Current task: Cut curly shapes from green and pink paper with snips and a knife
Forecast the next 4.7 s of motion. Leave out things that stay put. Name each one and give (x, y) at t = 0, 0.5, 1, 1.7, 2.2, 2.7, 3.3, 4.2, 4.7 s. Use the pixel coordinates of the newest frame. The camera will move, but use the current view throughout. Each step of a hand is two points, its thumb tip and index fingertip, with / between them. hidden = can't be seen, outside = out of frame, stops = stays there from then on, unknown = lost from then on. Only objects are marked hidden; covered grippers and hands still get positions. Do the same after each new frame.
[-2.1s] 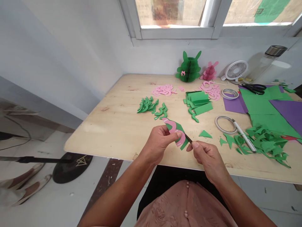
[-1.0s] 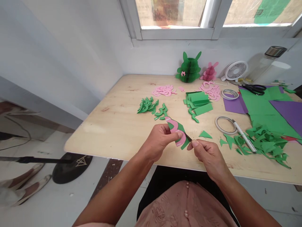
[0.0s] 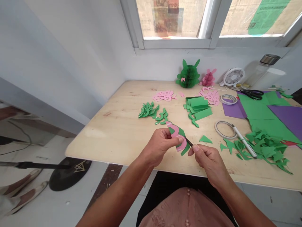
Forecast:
green paper with curly pink template: (179, 137) (180, 139) (180, 138) (179, 138) (179, 139) (179, 139) (181, 139) (180, 138) (186, 146)
small thread snips: (191, 144) (191, 145) (191, 145) (192, 145) (191, 146) (192, 146) (193, 146) (195, 147) (197, 134)
left hand: (188, 139)/(181, 144) (188, 141)/(182, 145) (188, 141)/(183, 144) (187, 143)/(180, 146) (185, 145)/(178, 146) (188, 144)/(178, 146) (189, 145)/(179, 147) (188, 145)/(177, 145) (193, 152)/(185, 152)
right hand: (193, 146)/(189, 158) (194, 146)/(190, 159) (194, 145)/(190, 158) (192, 145)/(192, 159) (192, 146)/(191, 159) (192, 146)/(191, 160) (192, 145)/(203, 159) (196, 147)/(195, 159) (187, 137)/(186, 141)

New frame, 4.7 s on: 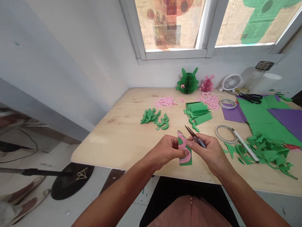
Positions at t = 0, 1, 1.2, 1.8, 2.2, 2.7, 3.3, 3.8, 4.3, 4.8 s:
small thread snips: (196, 137) (195, 140) (195, 140) (193, 141) (193, 141) (196, 156) (193, 157) (193, 157) (193, 156) (197, 162)
left hand: (192, 155)/(184, 156) (188, 149)/(187, 153) (187, 150)/(186, 153) (186, 151)/(185, 155) (185, 150)/(183, 154) (182, 147)/(178, 152) (181, 148)/(178, 154) (182, 149)/(179, 154) (186, 152)/(182, 157) (182, 150)/(178, 154)
right hand: (186, 141)/(186, 145) (185, 144)/(189, 150) (185, 144)/(189, 150) (184, 145)/(188, 152) (184, 144)/(188, 151) (197, 155)/(192, 167) (196, 157)/(190, 169) (194, 157)/(192, 171) (194, 156)/(198, 172) (199, 161)/(196, 174)

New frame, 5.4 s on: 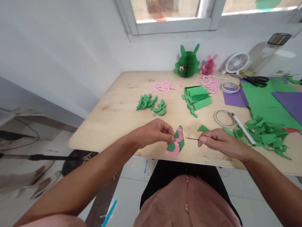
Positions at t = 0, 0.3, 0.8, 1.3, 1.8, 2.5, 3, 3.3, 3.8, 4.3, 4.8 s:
green paper with curly pink template: (176, 143) (177, 146) (177, 149) stops
small thread snips: (197, 139) (196, 142) (195, 146) (193, 148) stops
left hand: (177, 143)/(174, 143) (178, 145)/(175, 145) (180, 149)/(178, 149) (179, 151)/(177, 149) stops
right hand: (198, 139)/(201, 150) (196, 142)/(200, 152) (195, 145)/(201, 155) (193, 149)/(200, 157) stops

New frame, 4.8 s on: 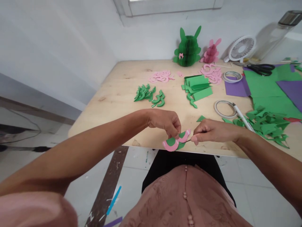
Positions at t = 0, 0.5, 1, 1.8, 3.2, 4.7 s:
small thread snips: (191, 140) (191, 140) (191, 139) (192, 139) (194, 135) (193, 136)
right hand: (191, 141)/(198, 147) (191, 141)/(199, 147) (191, 141)/(199, 147) (191, 141)/(199, 147) (195, 136)/(200, 146) (193, 137)/(201, 146)

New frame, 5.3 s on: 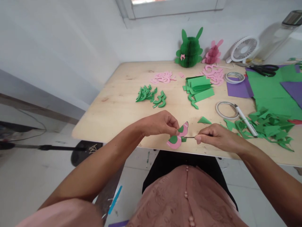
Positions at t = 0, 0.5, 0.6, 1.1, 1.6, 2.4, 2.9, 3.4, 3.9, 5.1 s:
right hand: (194, 138)/(202, 147) (193, 138)/(203, 147) (193, 138)/(204, 147) (193, 138)/(202, 146) (193, 138)/(202, 146) (194, 141)/(209, 145) (194, 138)/(203, 146) (194, 139)/(204, 145) (192, 137)/(202, 146) (192, 136)/(201, 144)

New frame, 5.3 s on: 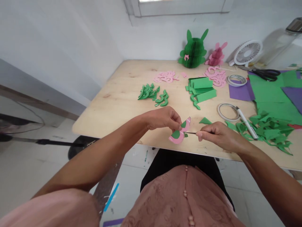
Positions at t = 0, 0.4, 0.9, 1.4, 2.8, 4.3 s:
right hand: (195, 135)/(201, 144) (195, 134)/(200, 143) (194, 135)/(201, 144) (197, 134)/(203, 144) (192, 135)/(190, 146) (193, 135)/(193, 146)

